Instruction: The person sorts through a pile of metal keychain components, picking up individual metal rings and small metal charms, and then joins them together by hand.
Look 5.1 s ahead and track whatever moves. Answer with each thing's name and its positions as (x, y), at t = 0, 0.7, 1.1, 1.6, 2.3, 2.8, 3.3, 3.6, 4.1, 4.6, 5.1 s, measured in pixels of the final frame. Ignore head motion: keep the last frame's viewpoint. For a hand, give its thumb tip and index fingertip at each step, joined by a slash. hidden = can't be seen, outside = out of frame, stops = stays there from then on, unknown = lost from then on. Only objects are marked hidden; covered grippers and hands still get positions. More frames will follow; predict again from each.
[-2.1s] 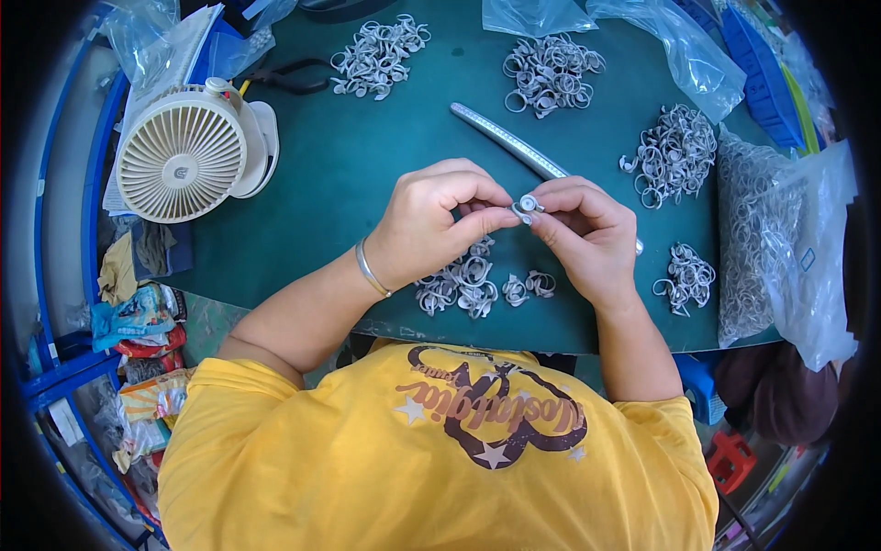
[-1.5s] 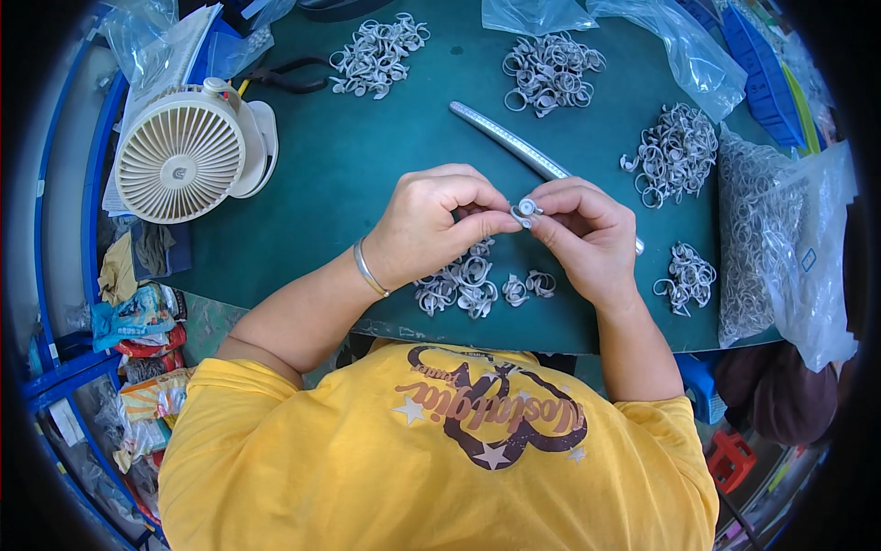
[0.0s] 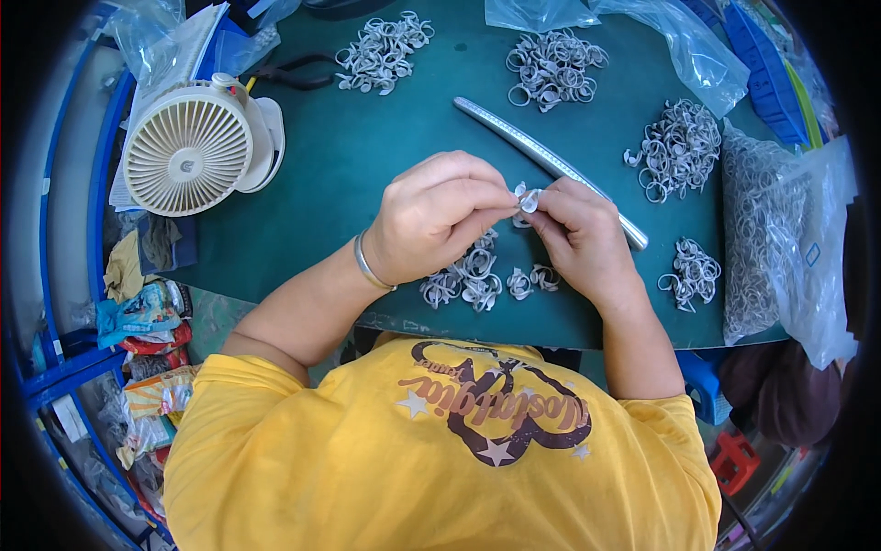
silver metal ring with round setting: (545, 278) (545, 278) (545, 278) (545, 278) (545, 278) (545, 278) (542, 277) (524, 244) (511, 209) (513, 206) (482, 194)
left hand: (504, 206)/(510, 195) (373, 56)/(365, 43) (506, 213)/(504, 191) (503, 210)/(503, 195) (506, 215)/(509, 185) (472, 279)/(501, 208) (492, 259)/(513, 228) (492, 269)/(510, 220) (502, 225)/(504, 202) (494, 208)/(501, 196) (467, 183)/(479, 176)
right hand: (527, 217)/(527, 208) (532, 204)/(532, 200) (535, 203)/(527, 194) (533, 205)/(523, 192) (535, 207)/(535, 192) (703, 156)/(696, 135) (564, 286)/(562, 271) (539, 253)/(546, 242) (526, 216)/(514, 203) (526, 210)/(519, 204) (506, 236)/(507, 213)

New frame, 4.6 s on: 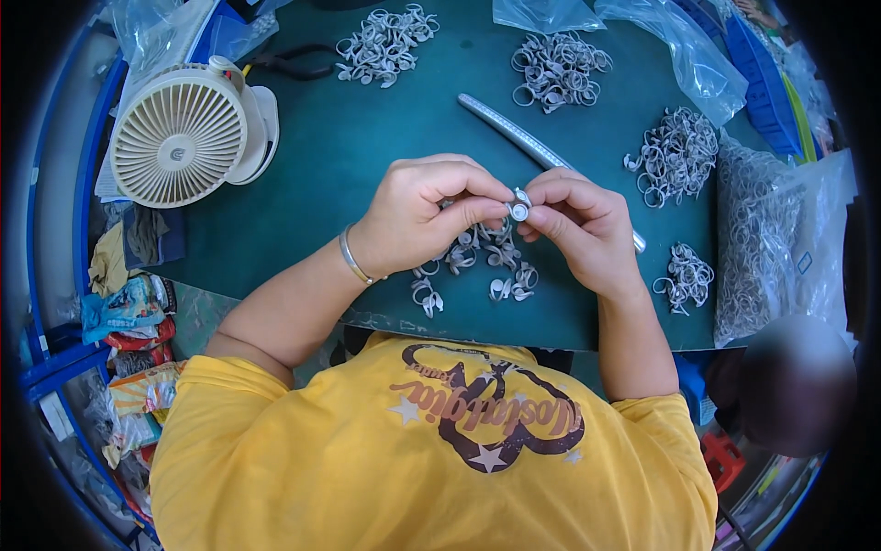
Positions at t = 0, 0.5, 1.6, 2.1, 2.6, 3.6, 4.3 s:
silver metal ring with round setting: (519, 207) (487, 193) hidden hidden hidden hidden hidden
silver metal ring with round setting: hidden hidden (512, 221) (518, 215) (514, 206) (485, 196) hidden
left hand: (498, 208)/(505, 196) (470, 182)/(483, 175) (497, 243)/(496, 203) (497, 222)/(499, 207) (495, 215)/(498, 203) (481, 204)/(468, 200) (498, 218)/(498, 184)
right hand: (529, 211)/(521, 205) (506, 236)/(508, 213) (519, 212)/(509, 202) (519, 210)/(511, 199) (522, 215)/(518, 202) (526, 204)/(525, 191) (520, 219)/(516, 212)

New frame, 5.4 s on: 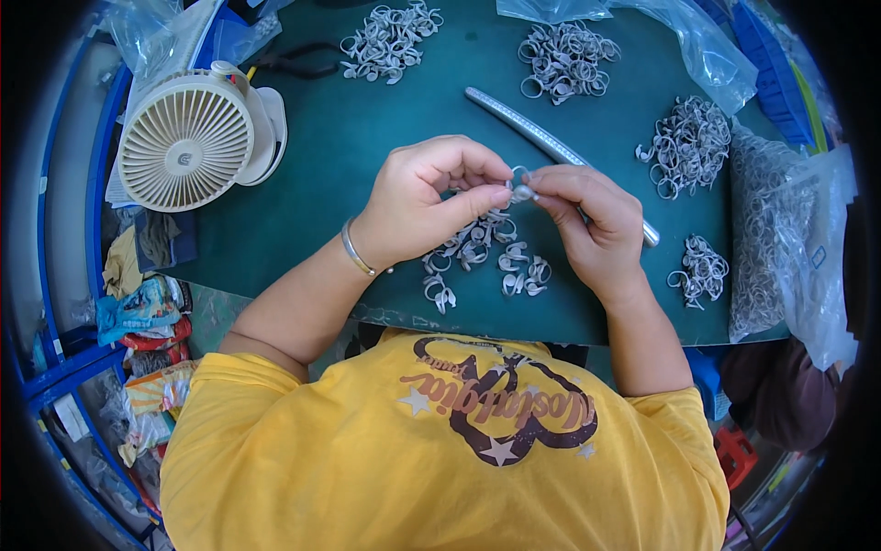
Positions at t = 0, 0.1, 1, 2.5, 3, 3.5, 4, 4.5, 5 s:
silver metal ring with round setting: (520, 185) (521, 185) (716, 157) hidden hidden hidden hidden hidden hidden
silver metal ring with round setting: hidden hidden hidden (538, 195) (531, 191) (531, 194) (513, 185) (501, 197) hidden
left hand: (500, 200)/(501, 181) (501, 192)/(502, 175) (488, 183)/(502, 183) (516, 212)/(512, 192) (506, 196)/(511, 178) (509, 199)/(515, 185) (490, 184)/(498, 175) (495, 194)/(497, 181) (502, 201)/(503, 190)
right hand: (543, 190)/(535, 186) (538, 190)/(533, 180) (719, 157)/(719, 149) (534, 200)/(529, 187) (533, 201)/(542, 186) (532, 198)/(543, 192) (547, 199)/(554, 190) (543, 207)/(541, 204) (534, 208)/(528, 190)

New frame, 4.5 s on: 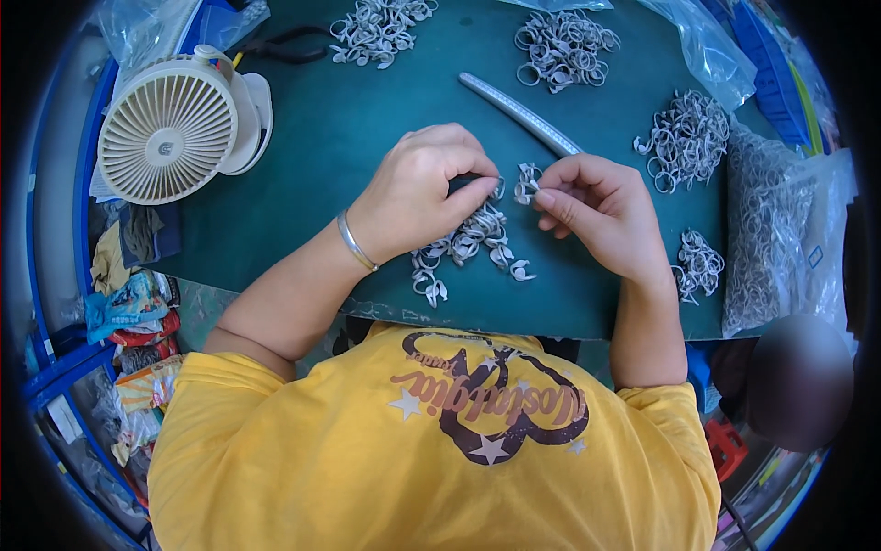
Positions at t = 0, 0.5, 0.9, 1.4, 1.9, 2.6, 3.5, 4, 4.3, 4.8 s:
silver metal ring with round setting: (526, 193) (519, 186) (517, 189) (517, 176) (522, 172) (725, 275) hidden hidden hidden hidden
silver metal ring with round setting: (529, 174) (529, 174) (529, 174) (529, 174) (529, 174) (529, 174) (526, 176) (529, 185) (528, 197) hidden
left hand: (489, 184)/(492, 170) (497, 191)/(499, 180) (492, 190)/(502, 179) (491, 176)/(503, 161) (491, 169)/(499, 146) (478, 154)/(486, 141) (507, 197)/(508, 161) (510, 196)/(506, 177) (493, 163)/(487, 156) (494, 164)/(486, 143)
right hand: (539, 198)/(537, 195) (530, 199)/(524, 180) (532, 195)/(527, 184) (536, 184)/(533, 174) (522, 190)/(523, 165) (728, 275)/(731, 264) (529, 184)/(526, 168) (539, 188)/(537, 177) (550, 196)/(543, 183) (502, 196)/(502, 183)

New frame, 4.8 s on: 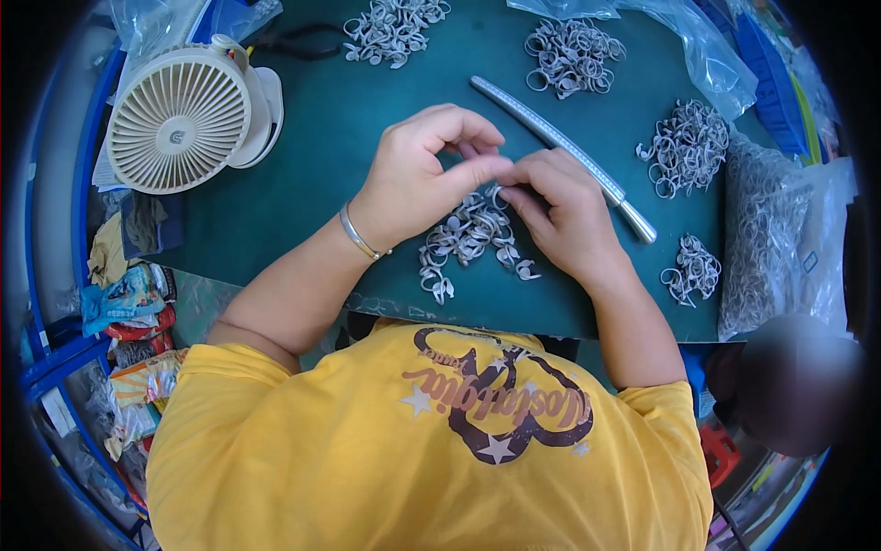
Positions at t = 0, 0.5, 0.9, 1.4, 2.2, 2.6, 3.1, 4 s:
silver metal ring with round setting: (501, 197) (520, 177) (522, 175) (526, 183) (530, 174) (541, 181) (529, 173) (589, 53)
left hand: (503, 165)/(497, 144) (499, 180)/(495, 168) (501, 181)/(506, 170) (501, 187)/(505, 179) (503, 178)/(507, 151) (515, 184)/(516, 155) (504, 177)/(510, 165) (466, 252)/(467, 165)
right hand: (509, 196)/(510, 183) (523, 187)/(530, 166) (527, 186)/(535, 166) (527, 189)/(538, 179) (550, 169)/(532, 156) (545, 182)/(562, 156) (532, 186)/(527, 164) (591, 51)/(590, 46)

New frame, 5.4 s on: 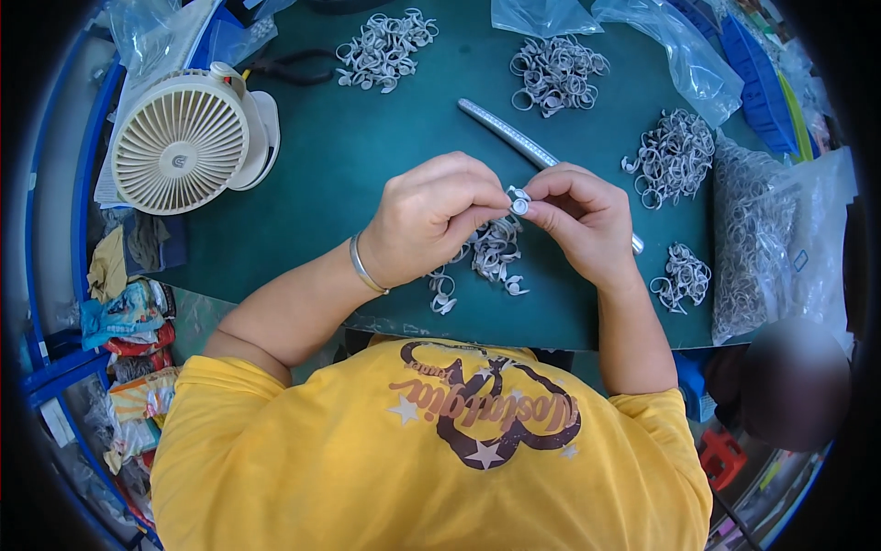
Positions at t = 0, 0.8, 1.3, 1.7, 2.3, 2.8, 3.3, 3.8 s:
silver metal ring with round setting: hidden hidden hidden (516, 224) (515, 201) (515, 204) (514, 188) (519, 195)
left hand: (498, 209)/(502, 201) (499, 204)/(499, 186) (489, 232)/(489, 215) (510, 235)/(506, 199) (503, 214)/(501, 177) (501, 220)/(502, 197) (503, 200)/(498, 184) (499, 195)/(503, 191)
right hand: (521, 209)/(523, 195) (529, 207)/(531, 197) (523, 228)/(512, 215) (519, 220)/(515, 209) (527, 206)/(520, 197) (528, 208)/(513, 197) (526, 204)/(529, 190) (519, 214)/(538, 163)

